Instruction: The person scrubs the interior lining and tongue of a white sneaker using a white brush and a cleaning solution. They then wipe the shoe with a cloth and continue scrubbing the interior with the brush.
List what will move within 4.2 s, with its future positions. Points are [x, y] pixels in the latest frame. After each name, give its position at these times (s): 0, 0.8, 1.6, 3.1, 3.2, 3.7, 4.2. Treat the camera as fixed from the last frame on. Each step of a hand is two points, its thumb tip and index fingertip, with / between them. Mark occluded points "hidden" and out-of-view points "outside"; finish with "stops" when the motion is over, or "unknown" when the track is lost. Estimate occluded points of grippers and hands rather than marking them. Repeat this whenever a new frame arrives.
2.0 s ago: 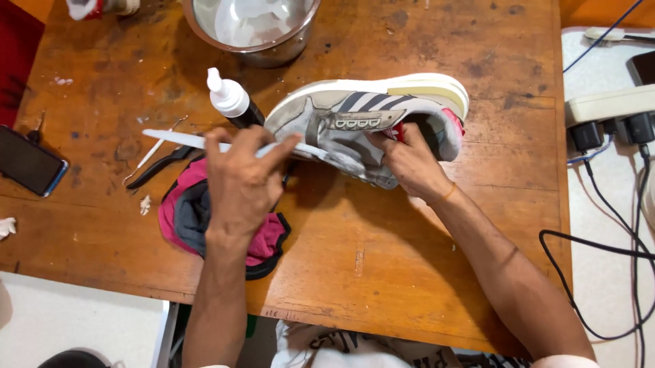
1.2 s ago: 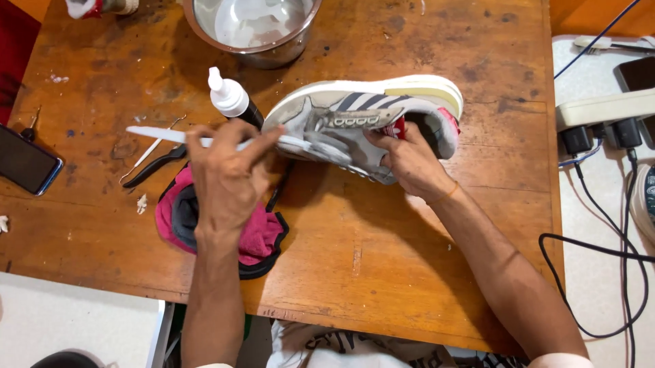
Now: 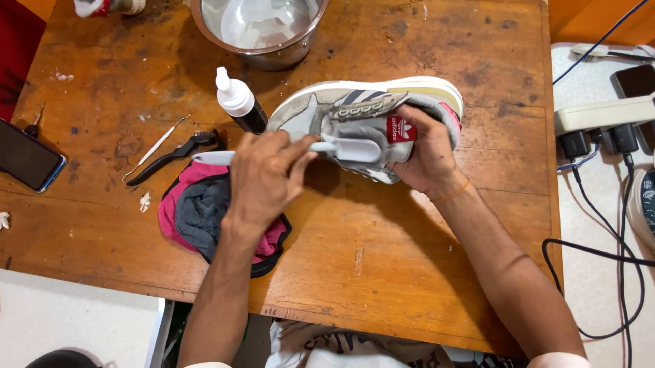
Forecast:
white long-handled brush: [289, 153] [305, 169] [285, 158] [313, 165] [282, 158] [310, 166] [294, 159]
left hand: [311, 156]/[311, 147] [334, 172]/[323, 176] [312, 155]/[299, 158] [329, 165]/[331, 160] [299, 156]/[299, 151] [325, 170]/[329, 165] [313, 155]/[315, 149]
right hand: [395, 100]/[379, 109] [400, 124]/[380, 123] [393, 123]/[384, 115] [395, 147]/[382, 109] [396, 145]/[383, 101] [400, 147]/[386, 107] [397, 151]/[381, 99]

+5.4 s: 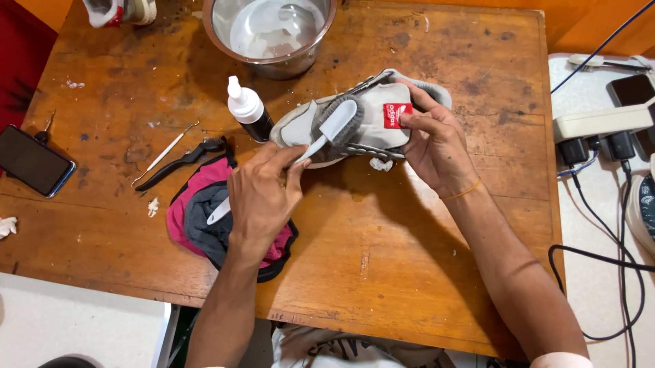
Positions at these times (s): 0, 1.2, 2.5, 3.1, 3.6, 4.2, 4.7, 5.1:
grey and white Adidas sneaker: [362, 119] [368, 129] [369, 133] [369, 135] [366, 132] [364, 124] [359, 120] [406, 124]
white long-handled brush: [289, 164] [293, 152] [307, 144] [315, 142] [323, 157] [285, 143] [269, 135] [287, 144]
left hand: [304, 163]/[304, 153] [322, 147]/[316, 148] [329, 146]/[323, 140] [332, 141]/[330, 138] [353, 156]/[348, 152] [298, 137]/[299, 128] [268, 135]/[268, 119] [291, 149]/[291, 125]
right hand: [404, 122]/[399, 86] [399, 115]/[381, 122] [425, 104]/[363, 117] [441, 101]/[367, 116] [449, 101]/[373, 121] [376, 149]/[375, 121] [363, 148]/[402, 98] [425, 138]/[437, 116]

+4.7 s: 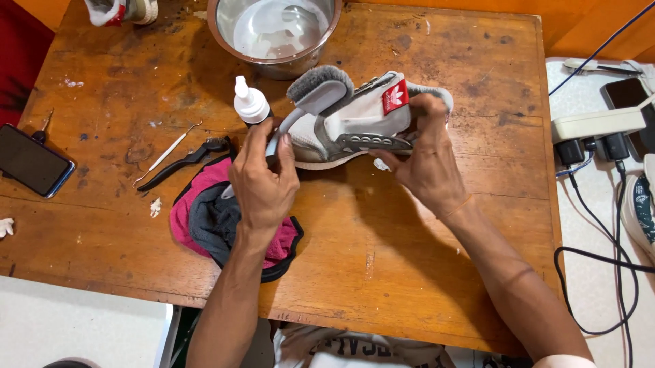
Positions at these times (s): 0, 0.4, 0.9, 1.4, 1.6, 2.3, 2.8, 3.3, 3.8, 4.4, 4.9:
grey and white Adidas sneaker: [366, 121] [411, 125] [422, 126] [426, 124] [427, 122] [402, 136] [407, 135] [406, 134] [408, 135] [409, 134] [402, 140]
white long-handled brush: [278, 135] [296, 144] [324, 156] [364, 160] [367, 161] [348, 161] [348, 156] [332, 155] [350, 159] [367, 156] [335, 156]
left hand: [277, 135]/[278, 119] [301, 149]/[300, 125] [327, 159]/[331, 134] [359, 172]/[379, 148] [360, 173]/[384, 149] [339, 168]/[372, 153] [352, 171]/[389, 148] [342, 170]/[366, 141] [362, 172]/[394, 149] [379, 156]/[393, 149] [347, 155]/[354, 147]
right hand: [369, 148]/[410, 99] [430, 139]/[442, 117] [453, 148]/[450, 154] [454, 153]/[457, 151] [457, 136]/[471, 118] [415, 121]/[407, 128] [408, 123]/[396, 128] [417, 127]/[409, 135] [406, 123]/[409, 145] [410, 112]/[415, 131] [422, 111]/[428, 134]

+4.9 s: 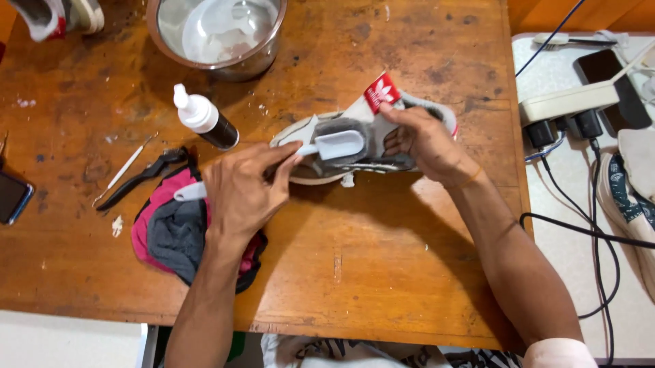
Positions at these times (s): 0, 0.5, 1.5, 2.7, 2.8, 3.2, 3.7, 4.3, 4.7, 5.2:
grey and white Adidas sneaker: [362, 135] [362, 132] [365, 132] [372, 120] [371, 121] [373, 123] [376, 133] stops
white long-handled brush: [274, 164] [308, 157] [310, 158] [246, 164] stops
small white tissue wad: [348, 180] [348, 180] [348, 180] [348, 180] [348, 180] [335, 166] [319, 149] [338, 119] [343, 116] [378, 134]
left hand: [296, 158]/[303, 149] [331, 155]/[336, 143] [328, 152]/[328, 144] [259, 161]/[259, 143] [262, 160]/[254, 142] [351, 191]/[346, 175] [325, 147]/[324, 110] [335, 121]/[338, 115] [340, 125]/[340, 121] [367, 144]/[379, 140]
right hand: [378, 103]/[389, 126] [377, 103]/[375, 118] [410, 79]/[352, 128] [408, 87]/[406, 90] [409, 91]/[403, 95] [397, 103]/[384, 104] [371, 110]/[363, 112] [377, 155]/[378, 131] [377, 156]/[380, 133] [378, 161]/[377, 142]

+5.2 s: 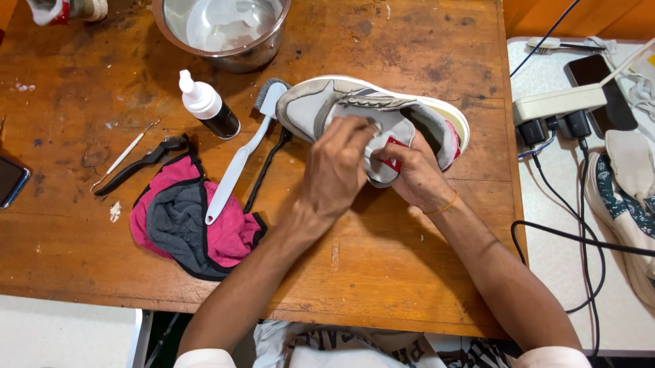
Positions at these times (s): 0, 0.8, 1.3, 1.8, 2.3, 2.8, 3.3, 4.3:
small white tissue wad: [375, 126] hidden hidden hidden hidden [326, 129] [352, 137] [350, 145]
left hand: [363, 138]/[375, 135] [346, 121]/[353, 117] [360, 142]/[367, 134] [369, 158]/[381, 151] [371, 162]/[385, 156] [321, 139]/[327, 130] [351, 156]/[357, 147] [341, 154]/[348, 146]
right hand: [374, 156]/[373, 138] [360, 163]/[357, 133] [362, 176]/[359, 141] [360, 179]/[359, 144] [367, 181]/[363, 147] [373, 166]/[374, 136] [389, 139]/[375, 135] [383, 145]/[362, 135]

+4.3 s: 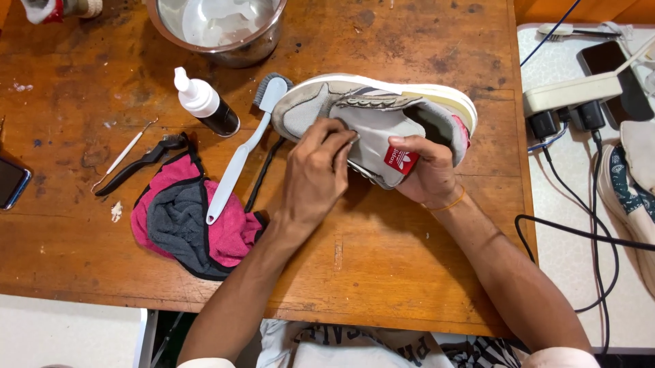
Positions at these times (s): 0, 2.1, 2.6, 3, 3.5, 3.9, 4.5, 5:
grey and white Adidas sneaker: [375, 125] [372, 124] [376, 136] [380, 135] [378, 137] [377, 132] [387, 133] [385, 129]
pink and grey cloth: [192, 216] hidden [159, 321] [332, 246] [328, 240] [332, 213] [342, 215] [343, 211]
small white tissue wad: [354, 138] [300, 197] stops
right hand: [389, 138]/[367, 128] [392, 139]/[391, 130] [390, 124]/[358, 115] [390, 128]/[358, 121] [382, 142]/[372, 137] [389, 141]/[382, 138] [419, 111]/[381, 114] [418, 110]/[379, 110]

